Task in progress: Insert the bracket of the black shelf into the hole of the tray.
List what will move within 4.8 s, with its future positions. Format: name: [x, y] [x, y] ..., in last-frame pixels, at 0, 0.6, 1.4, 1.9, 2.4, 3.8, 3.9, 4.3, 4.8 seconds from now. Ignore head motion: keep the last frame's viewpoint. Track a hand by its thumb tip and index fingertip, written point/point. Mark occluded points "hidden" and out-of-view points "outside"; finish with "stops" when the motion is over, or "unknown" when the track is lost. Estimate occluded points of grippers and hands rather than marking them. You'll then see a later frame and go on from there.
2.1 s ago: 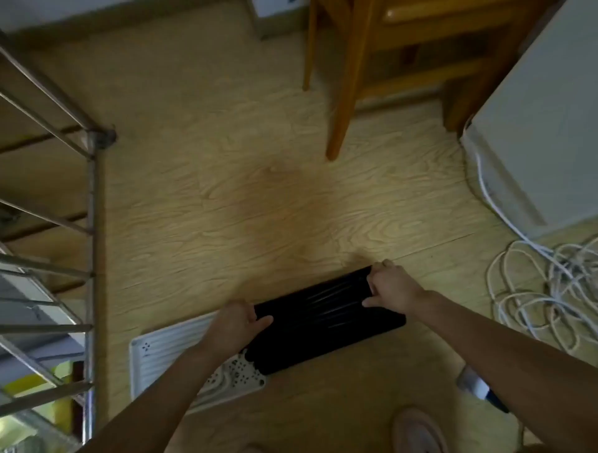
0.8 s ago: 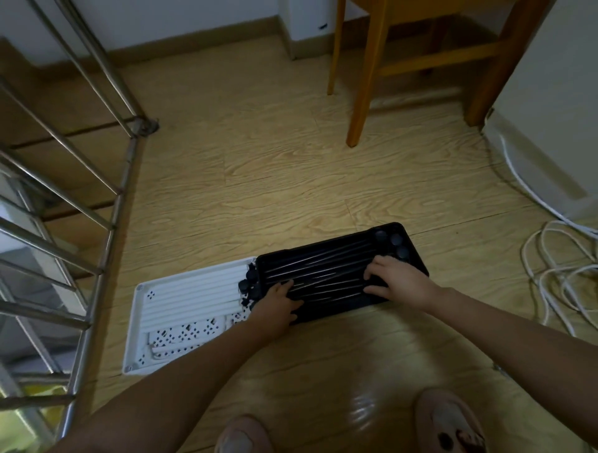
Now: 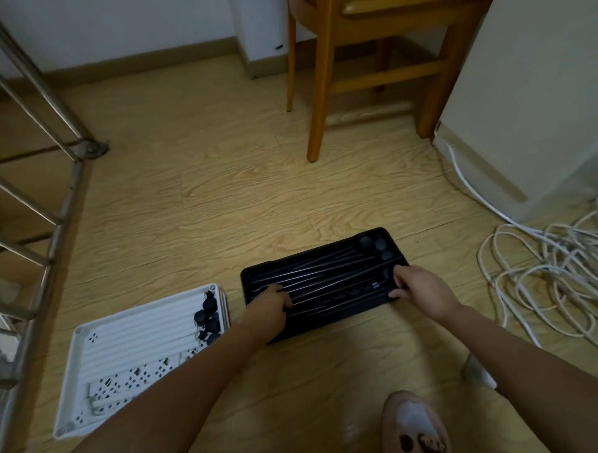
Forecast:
black tray holding rods and wheels: [322, 283] [349, 277] [346, 277] [347, 280] [336, 233] [299, 237] stops
black perforated shelf tray: hidden hidden hidden hidden [348, 299] [348, 299] [348, 299] [357, 309] [357, 307]
black rod: hidden hidden hidden hidden hidden [299, 230] [288, 214] [219, 250] [221, 264]
left hand: [280, 308]/[289, 300] [351, 298]/[329, 251] [338, 296]/[334, 268] [340, 303]/[338, 272] [337, 254]/[328, 218] [293, 230]/[294, 221] [285, 216]/[287, 210] [234, 231]/[238, 237] [237, 251]/[238, 265]
right hand: [387, 292]/[400, 286] [399, 281]/[396, 257] [435, 270]/[433, 272] [433, 274]/[444, 281] [419, 232]/[431, 239] [343, 238]/[358, 243] [335, 253]/[348, 254] [356, 277]/[345, 262] [352, 343]/[347, 317]

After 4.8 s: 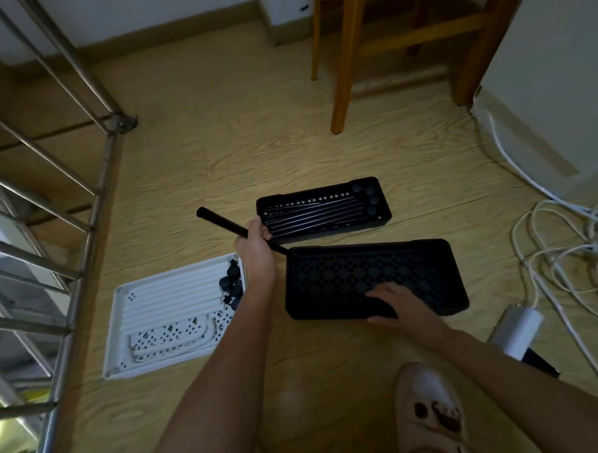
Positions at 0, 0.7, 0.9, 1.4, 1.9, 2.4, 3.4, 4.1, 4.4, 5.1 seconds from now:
black perforated shelf tray: [376, 279] [380, 279] [378, 280] [335, 273] [285, 255] [263, 318] [242, 338] [179, 336] [178, 346] [244, 249]
black rod: [243, 232] [284, 217] [325, 215] [357, 227] [387, 220] [453, 269] [456, 304] [407, 256] [374, 278] [394, 205]
left hand: [258, 219]/[259, 233] [306, 208]/[306, 231] [305, 246]/[296, 230] [293, 247]/[287, 248] [245, 191]/[248, 182] [229, 236]/[229, 225] [231, 264]/[231, 252] [210, 210]/[201, 210] [224, 232]/[224, 218] [277, 324]/[227, 174]
right hand: [369, 313]/[365, 289] [307, 255]/[310, 255] [337, 240]/[334, 242] [365, 238]/[359, 224] [352, 212]/[330, 176] [371, 254]/[347, 219] [291, 260]/[303, 246] [234, 214]/[282, 223] [258, 218]/[272, 266] [296, 182]/[347, 187]

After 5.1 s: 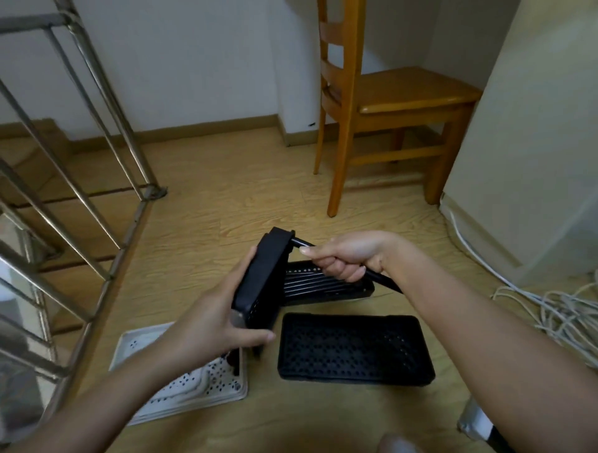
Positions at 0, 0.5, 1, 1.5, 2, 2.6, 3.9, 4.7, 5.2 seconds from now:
black tray holding rods and wheels: [325, 284] [325, 284] [325, 284] [294, 261] [309, 284] [323, 313] stops
black perforated shelf tray: [262, 290] [218, 307] [193, 304] [195, 306] [203, 309] [225, 298] [249, 317] [206, 343] [213, 362]
black rod: [360, 271] [308, 229] [258, 222] [272, 228] [279, 228] [308, 211] [392, 252] [346, 299] [315, 272]
black rod: hidden hidden hidden hidden hidden [318, 307] [332, 256] [351, 280] [336, 269]
left hand: [278, 342]/[258, 242] [206, 222]/[201, 221] [180, 222]/[169, 232] [188, 236]/[174, 233] [196, 232]/[181, 231] [208, 224]/[199, 222] [243, 227]/[246, 209] [261, 250]/[254, 243] [302, 244]/[296, 240]
right hand: [298, 251]/[330, 257] [269, 234]/[271, 215] [318, 291]/[310, 279] [321, 307]/[322, 298] [324, 316]/[330, 319] [332, 314]/[325, 305] [319, 266]/[301, 226] [323, 266]/[306, 244] [312, 241]/[328, 265]

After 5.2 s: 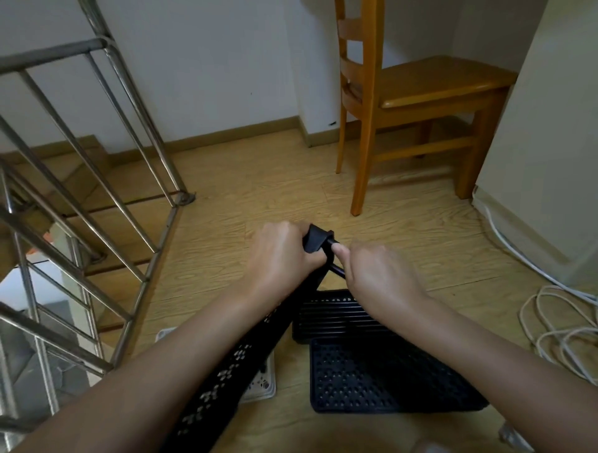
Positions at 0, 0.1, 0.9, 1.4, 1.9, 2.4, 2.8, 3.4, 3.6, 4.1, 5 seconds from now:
black perforated shelf tray: [241, 360] [244, 346] [307, 236] [275, 262] [287, 227] [241, 252] [237, 252] [237, 248] [237, 258] [250, 274] [268, 279]
black rod: [338, 271] [339, 281] [347, 244] [387, 278] [383, 320] [298, 362] [298, 356] [296, 348] [308, 362] [348, 386] [379, 382]
black rod: [360, 268] [363, 275] [386, 253] [410, 275] [429, 290] [337, 324] [335, 319] [332, 311] [338, 315] [354, 319] [344, 296]
black rod: hidden hidden hidden hidden hidden hidden hidden [347, 311] [357, 286] [327, 247] [350, 247]
left hand: [324, 243]/[318, 240] [331, 245]/[320, 247] [334, 205]/[325, 203] [289, 227]/[289, 197] [230, 239]/[218, 219] [202, 215]/[196, 208] [200, 221]/[195, 215] [201, 221]/[196, 218] [200, 221]/[190, 227] [225, 220]/[222, 206] [256, 242]/[255, 210]
right hand: [335, 239]/[352, 264] [337, 242]/[350, 279] [348, 220]/[363, 240] [355, 205]/[364, 239] [391, 229]/[397, 249] [379, 320]/[382, 322] [368, 325]/[377, 331] [363, 321]/[362, 318] [353, 286]/[354, 291] [329, 251]/[314, 224] [341, 246]/[328, 226]

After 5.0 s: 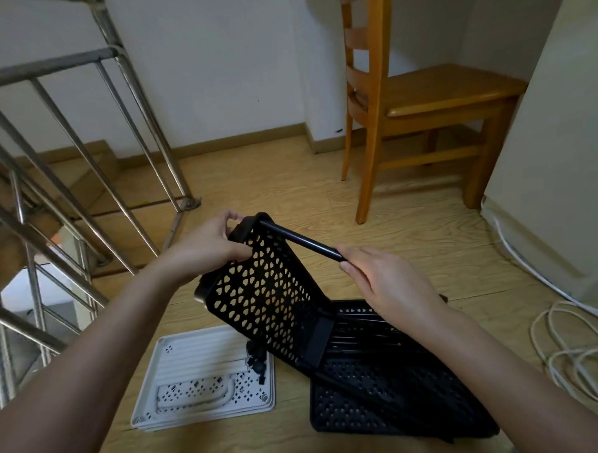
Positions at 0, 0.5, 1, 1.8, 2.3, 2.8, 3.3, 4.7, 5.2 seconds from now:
black perforated shelf tray: [266, 291] [262, 265] [259, 261] [271, 296] [270, 294] [280, 288] [286, 282] [233, 240] [220, 241]
black rod: [378, 404] [333, 375] [328, 360] [314, 391] [332, 380] [294, 368] [299, 389] [301, 342] [265, 362]
black rod: [344, 311] [336, 295] [334, 289] [350, 346] [327, 313] [332, 328] [345, 352] [312, 301] [289, 320]
black rod: [350, 261] [350, 275] [340, 272] [363, 307] [402, 275] [386, 298] [398, 320] [316, 182] [322, 197]
left hand: [254, 252]/[254, 220] [257, 229]/[276, 186] [266, 212]/[273, 178] [273, 251]/[291, 219] [289, 223]/[292, 210] [303, 232]/[313, 211] [295, 257]/[313, 198] [215, 192]/[204, 200] [208, 188]/[198, 194]
right hand: [341, 259]/[328, 238] [338, 263]/[344, 278] [333, 252]/[344, 295] [314, 250]/[334, 289] [314, 237]/[338, 255] [328, 232]/[344, 272] [344, 239]/[366, 267] [366, 346]/[371, 348] [368, 323]/[373, 327]

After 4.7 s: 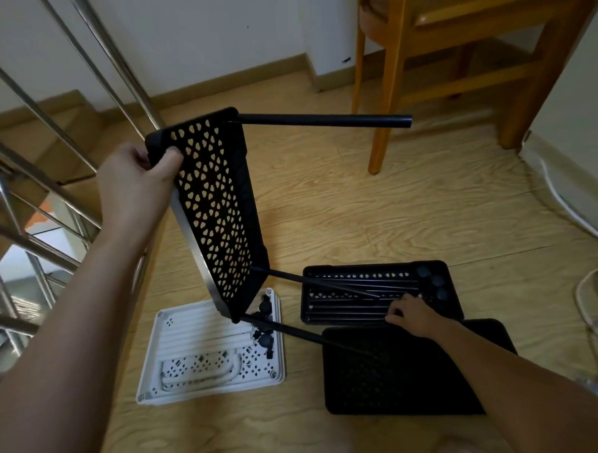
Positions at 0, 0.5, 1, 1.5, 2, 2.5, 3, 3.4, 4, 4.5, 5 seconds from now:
black perforated shelf tray: [213, 210] [193, 214] [208, 270] [227, 276] [227, 275] [232, 278] [197, 273] [314, 122] [293, 202] [306, 225] [216, 266]
black rod: [310, 336] [265, 367] outside outside outside outside outside [239, 423] outside outside outside
black rod: [322, 284] [293, 312] [329, 399] [338, 428] [327, 420] [317, 431] [274, 411] [270, 357] [233, 450] outside outside
black rod: [323, 120] [332, 143] [364, 166] [422, 186] [412, 209] [437, 221] [394, 194] [504, 276] [544, 308] [577, 334] hidden
black rod: hidden [380, 289] [342, 240] [355, 242] [367, 251] [371, 262] [384, 231] [434, 258] [482, 341] [455, 285] [473, 299]
left hand: [177, 143]/[167, 156] [163, 138]/[151, 148] [177, 166]/[164, 165] [204, 167]/[200, 144] [219, 178]/[213, 154] [225, 182]/[221, 159] [243, 154]/[235, 142] [328, 140]/[303, 68] [321, 162]/[321, 85] [323, 167]/[311, 110] [355, 158]/[339, 103]
right hand: [384, 317]/[389, 318] [387, 294]/[393, 298] [348, 251]/[343, 241] [361, 254]/[352, 235] [377, 265]/[367, 246] [381, 265]/[367, 255] [375, 232]/[370, 227] [355, 175]/[378, 196] [366, 179]/[389, 241] [352, 178]/[370, 179] [375, 155]/[383, 225]

